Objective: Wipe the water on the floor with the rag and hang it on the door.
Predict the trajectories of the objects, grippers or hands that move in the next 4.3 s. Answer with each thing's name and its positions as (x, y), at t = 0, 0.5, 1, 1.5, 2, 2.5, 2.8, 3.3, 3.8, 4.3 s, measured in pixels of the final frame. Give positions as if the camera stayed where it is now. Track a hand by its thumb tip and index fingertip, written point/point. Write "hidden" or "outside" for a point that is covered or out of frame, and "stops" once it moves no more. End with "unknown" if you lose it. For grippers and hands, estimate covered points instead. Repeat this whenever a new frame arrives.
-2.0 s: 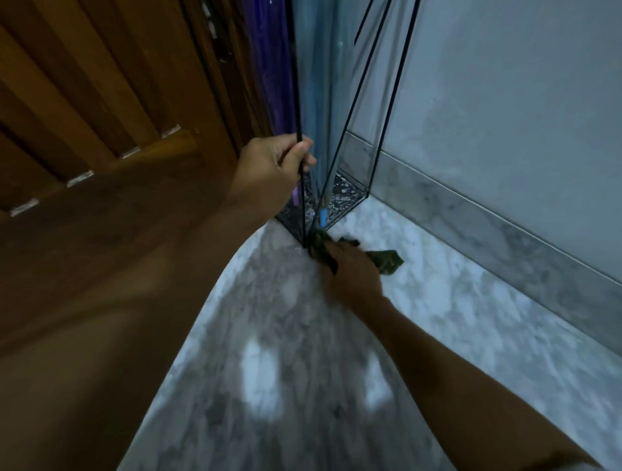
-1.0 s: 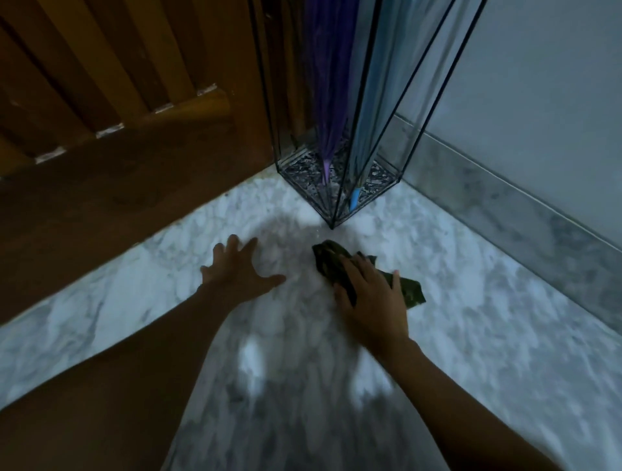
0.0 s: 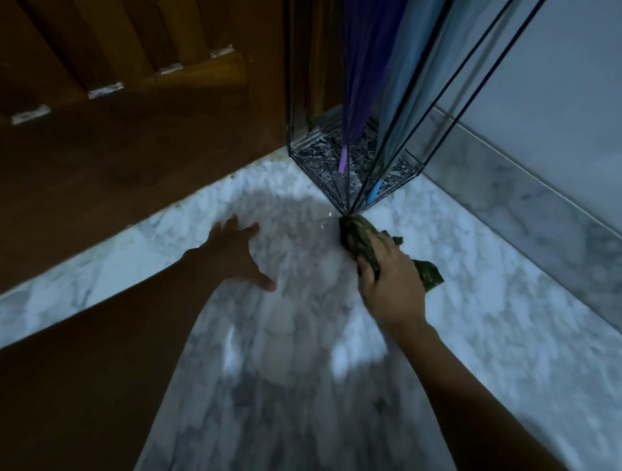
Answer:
green plaid rag: (383, 253) (372, 279) (320, 232) (275, 172) (281, 189) (399, 239) (435, 206) (313, 265) (315, 239) outside
left hand: (274, 288)/(256, 219) (275, 287)/(256, 220) (259, 287)/(248, 213) (257, 288)/(250, 212) (258, 287)/(248, 209) (294, 279)/(247, 212) (295, 279)/(251, 214) (287, 278)/(255, 215) (293, 211)/(296, 199) unknown
right hand: (361, 262)/(366, 234) (350, 291)/(356, 260) (305, 241)/(308, 217) (268, 181)/(269, 158) (269, 197)/(271, 174) (383, 249)/(386, 220) (417, 210)/(426, 184) (296, 281)/(298, 253) (311, 220)/(301, 201) unknown

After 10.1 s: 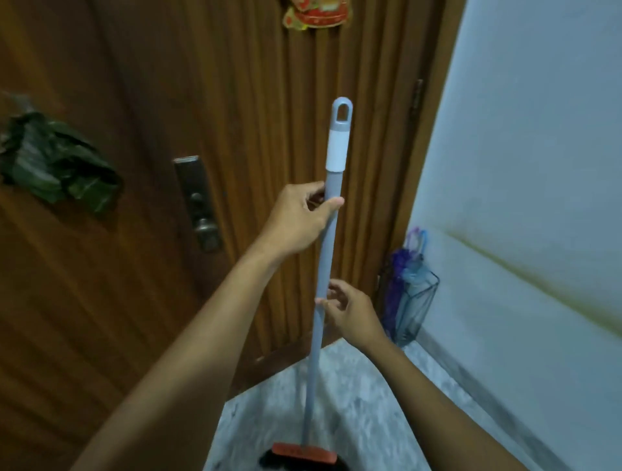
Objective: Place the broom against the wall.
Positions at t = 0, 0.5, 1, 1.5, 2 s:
broom with gray handle and orange head: (320, 311) (483, 306) (551, 313) (583, 318) (583, 317)
left hand: (341, 197)/(342, 200) (540, 201)/(542, 206) outside/(621, 238) outside outside
right hand: (317, 299)/(321, 284) (489, 287)/(492, 282) (561, 296)/(565, 294) (600, 298)/(604, 296) (602, 297)/(605, 294)

